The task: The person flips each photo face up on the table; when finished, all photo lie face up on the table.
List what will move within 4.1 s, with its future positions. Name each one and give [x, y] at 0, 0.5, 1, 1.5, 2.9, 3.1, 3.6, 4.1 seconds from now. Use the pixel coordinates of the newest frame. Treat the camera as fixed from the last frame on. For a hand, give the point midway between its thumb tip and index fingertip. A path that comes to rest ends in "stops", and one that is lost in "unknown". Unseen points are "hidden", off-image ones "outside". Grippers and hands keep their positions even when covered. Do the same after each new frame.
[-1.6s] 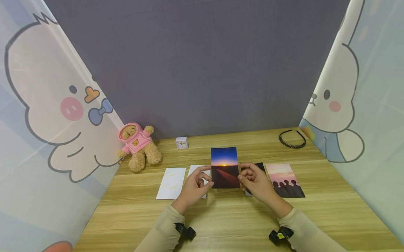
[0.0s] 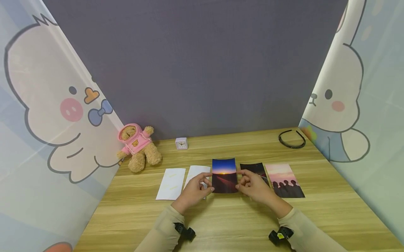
left hand: [214, 184] [215, 188] [215, 190] [214, 192] [214, 192] [214, 192] [215, 189] [203, 188]
right hand: [237, 183] [236, 186] [236, 187] [236, 188] [237, 195] [236, 194] [236, 191] [225, 191]

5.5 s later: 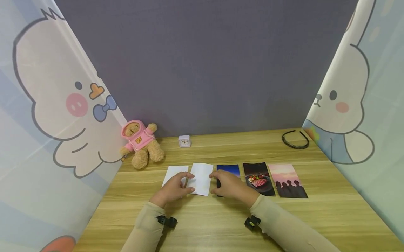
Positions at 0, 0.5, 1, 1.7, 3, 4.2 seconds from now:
right hand: [209, 188] [209, 191] [208, 192] [208, 195] [208, 197] [208, 185]

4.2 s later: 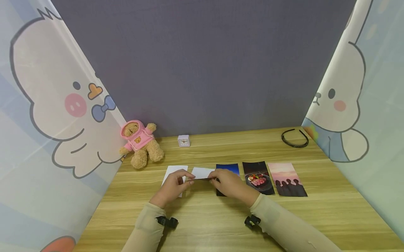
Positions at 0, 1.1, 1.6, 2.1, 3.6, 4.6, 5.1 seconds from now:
left hand: [193, 184] [190, 180] stops

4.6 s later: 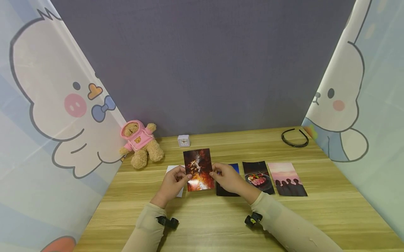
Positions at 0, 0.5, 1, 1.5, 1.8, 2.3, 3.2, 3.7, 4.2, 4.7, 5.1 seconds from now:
autumn forest photo: [199, 169] [199, 169] [198, 171] [200, 173] [198, 176] [198, 179] [198, 173] [199, 170] [199, 168] [200, 173] [200, 178]
right hand: [210, 177] [209, 178] [209, 176] [211, 168] [211, 168] [211, 170] [215, 168] [216, 166] [216, 166] stops

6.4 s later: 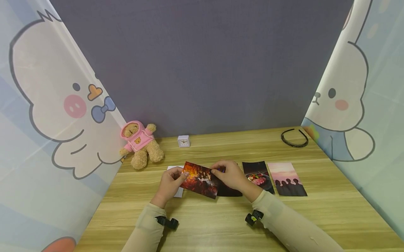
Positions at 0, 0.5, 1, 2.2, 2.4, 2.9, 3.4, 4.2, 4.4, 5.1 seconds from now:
autumn forest photo: [201, 179] [200, 176] [198, 167] [200, 165] [200, 166] [201, 167] [201, 170] [202, 177] stops
right hand: [210, 173] [212, 173] [212, 173] [211, 172] [211, 173] [211, 174] [212, 178] [212, 184] stops

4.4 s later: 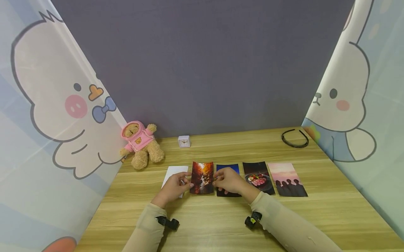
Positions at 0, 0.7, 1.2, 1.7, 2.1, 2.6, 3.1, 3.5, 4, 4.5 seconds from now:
left hand: [192, 182] [191, 184] [191, 184] [186, 180] [173, 182] [163, 185] [161, 189] [162, 191] stops
right hand: [212, 184] [212, 184] [212, 184] [207, 180] [196, 181] [187, 183] [179, 188] [176, 191] [178, 193] [177, 196]

